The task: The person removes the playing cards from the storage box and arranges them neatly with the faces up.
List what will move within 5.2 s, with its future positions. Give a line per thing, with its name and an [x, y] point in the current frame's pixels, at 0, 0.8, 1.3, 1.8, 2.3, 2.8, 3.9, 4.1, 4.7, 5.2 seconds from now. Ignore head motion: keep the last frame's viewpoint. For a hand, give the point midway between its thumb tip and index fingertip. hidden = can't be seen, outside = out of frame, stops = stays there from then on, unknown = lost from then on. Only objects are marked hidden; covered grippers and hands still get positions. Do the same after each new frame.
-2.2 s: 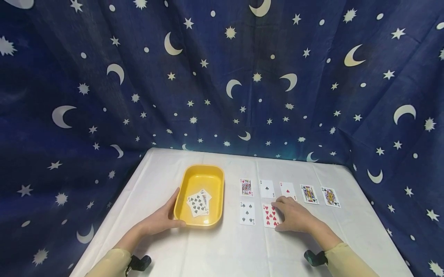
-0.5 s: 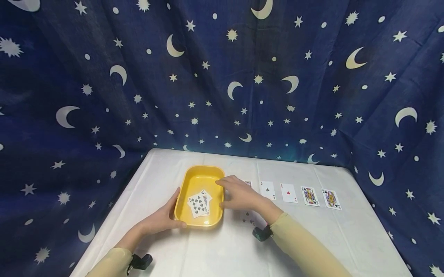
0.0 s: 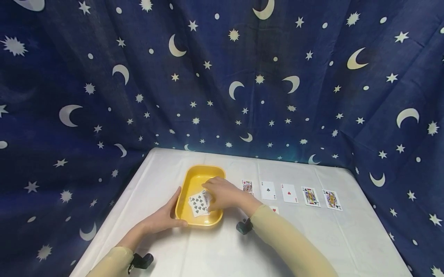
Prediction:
ten of spades playing card: [199, 205] [198, 205] [198, 205] [198, 205] [198, 205] [200, 198] [246, 188] [255, 189] [285, 200] [293, 214]
right hand: [206, 199] [203, 207] [202, 207] [203, 208] [202, 207] [204, 201] [250, 188] [260, 191] [290, 202] [298, 216]

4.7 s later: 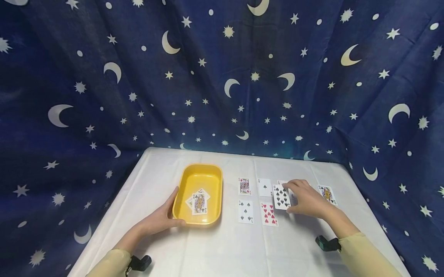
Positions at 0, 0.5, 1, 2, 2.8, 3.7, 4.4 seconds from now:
ten of spades playing card: [282, 197] [290, 210] [293, 216] stops
right hand: [287, 199] [294, 212] [297, 218] [297, 221] [297, 221] [295, 216] [254, 193]

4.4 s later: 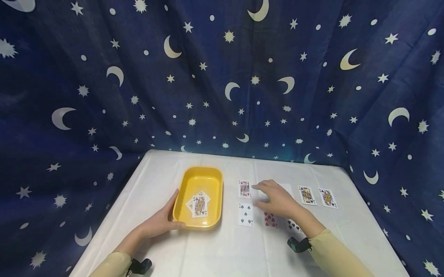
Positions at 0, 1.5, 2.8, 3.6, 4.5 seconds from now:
right hand: [255, 196] [204, 211] stops

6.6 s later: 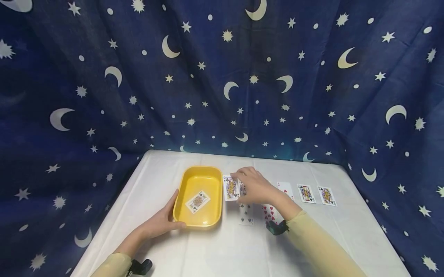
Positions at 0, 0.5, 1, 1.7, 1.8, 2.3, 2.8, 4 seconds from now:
queen of clubs playing card: [232, 188] [278, 196] [307, 211] [317, 219] stops
right hand: [235, 189] [282, 198] [312, 213] [323, 223] [323, 223] [323, 224] [323, 224] [310, 210]

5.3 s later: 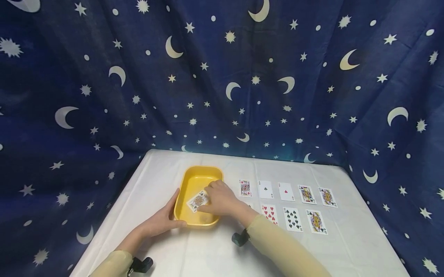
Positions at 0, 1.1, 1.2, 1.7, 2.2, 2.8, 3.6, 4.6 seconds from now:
queen of spades playing card: [198, 201] [198, 201] [198, 201] [198, 201] [198, 201] [198, 201] [198, 202] [218, 185]
right hand: [204, 202] [198, 212] [198, 212] [201, 206] [203, 206] [203, 206] [202, 205] [220, 187]

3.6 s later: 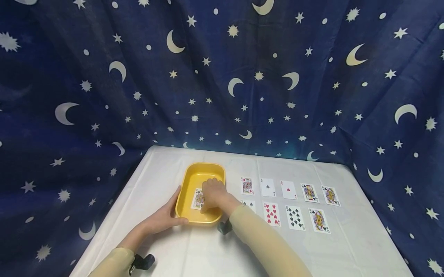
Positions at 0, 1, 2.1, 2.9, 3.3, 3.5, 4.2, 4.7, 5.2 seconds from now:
queen of spades playing card: [199, 199] [220, 183] [306, 206] [336, 220] [342, 222] [342, 222] [342, 222] [342, 222] hidden
right hand: [204, 203] [222, 184] [310, 207] [342, 224] [347, 226] [348, 226] unknown

